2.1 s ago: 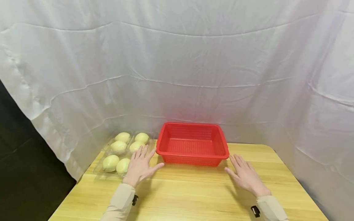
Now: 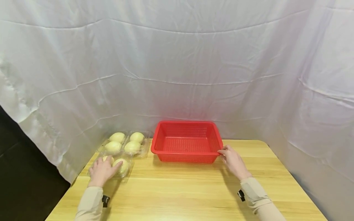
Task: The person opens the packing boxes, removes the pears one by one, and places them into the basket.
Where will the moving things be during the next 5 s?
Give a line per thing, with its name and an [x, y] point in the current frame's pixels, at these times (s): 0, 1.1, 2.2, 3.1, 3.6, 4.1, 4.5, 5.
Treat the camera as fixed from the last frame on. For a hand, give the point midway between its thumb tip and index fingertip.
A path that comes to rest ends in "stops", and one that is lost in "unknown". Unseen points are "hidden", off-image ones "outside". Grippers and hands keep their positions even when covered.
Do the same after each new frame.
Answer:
clear plastic clamshell box: [112, 168] [122, 169] [150, 174] [158, 182] [173, 182] [184, 181] [186, 180] [186, 179]
pale yellow pear: [121, 166] [130, 169] [152, 177] [157, 188] [171, 189] [182, 187] [184, 186] [187, 187]
pale yellow pear: [107, 161] [116, 164] [144, 165] [156, 172] [173, 172] [184, 171] [186, 170] [187, 170]
left hand: [118, 158] [121, 160] [148, 164] [156, 172] [170, 173] [182, 172] [188, 178] [191, 182]
right hand: [220, 154] [220, 154] [219, 154] [216, 155] [200, 170] [197, 176] [200, 177] [203, 189]

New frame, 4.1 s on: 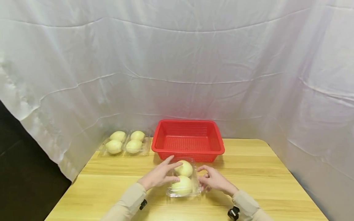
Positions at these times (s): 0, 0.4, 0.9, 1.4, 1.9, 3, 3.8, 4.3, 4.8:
left hand: [182, 171] [188, 176] [191, 180] stops
right hand: [198, 175] [200, 175] [203, 187] [200, 188] [199, 188] [202, 176] [199, 161] stops

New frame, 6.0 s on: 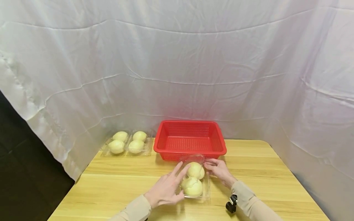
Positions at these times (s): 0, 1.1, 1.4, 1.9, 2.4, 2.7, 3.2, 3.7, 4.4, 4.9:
clear plastic clamshell box: [194, 180] [189, 181] [186, 181] [179, 182] stops
left hand: [187, 178] [174, 173] [167, 172] [154, 167] [150, 166] [151, 168] [155, 167] [165, 168] [194, 184] [197, 187]
right hand: [206, 162] [204, 163] [204, 163] [204, 162] [210, 161] [215, 159] [224, 152] [216, 154] stops

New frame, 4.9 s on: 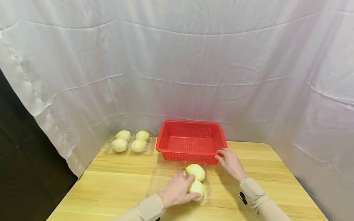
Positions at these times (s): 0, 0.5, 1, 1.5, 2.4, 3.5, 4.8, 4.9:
pale yellow pear: [195, 189] [195, 188] [194, 180] [189, 168] [172, 141] [173, 143] hidden hidden
left hand: [198, 188] [199, 188] [198, 181] [194, 166] [176, 138] [178, 143] [177, 147] [177, 146]

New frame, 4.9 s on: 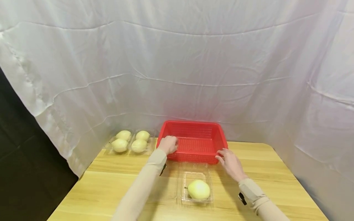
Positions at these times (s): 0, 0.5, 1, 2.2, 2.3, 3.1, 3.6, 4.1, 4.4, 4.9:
left hand: [177, 146] [177, 143] [170, 143] [161, 144] stops

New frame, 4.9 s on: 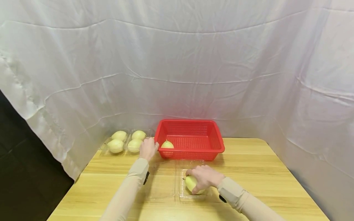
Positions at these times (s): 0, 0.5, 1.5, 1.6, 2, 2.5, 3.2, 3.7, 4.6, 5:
pale yellow pear: [194, 184] [191, 169] [183, 141] [183, 141] [183, 141] [182, 145] [181, 147] stops
right hand: [191, 185] [187, 170] [178, 140] [178, 140] [178, 141] [177, 144] [178, 146] [178, 143] [180, 144] [185, 147]

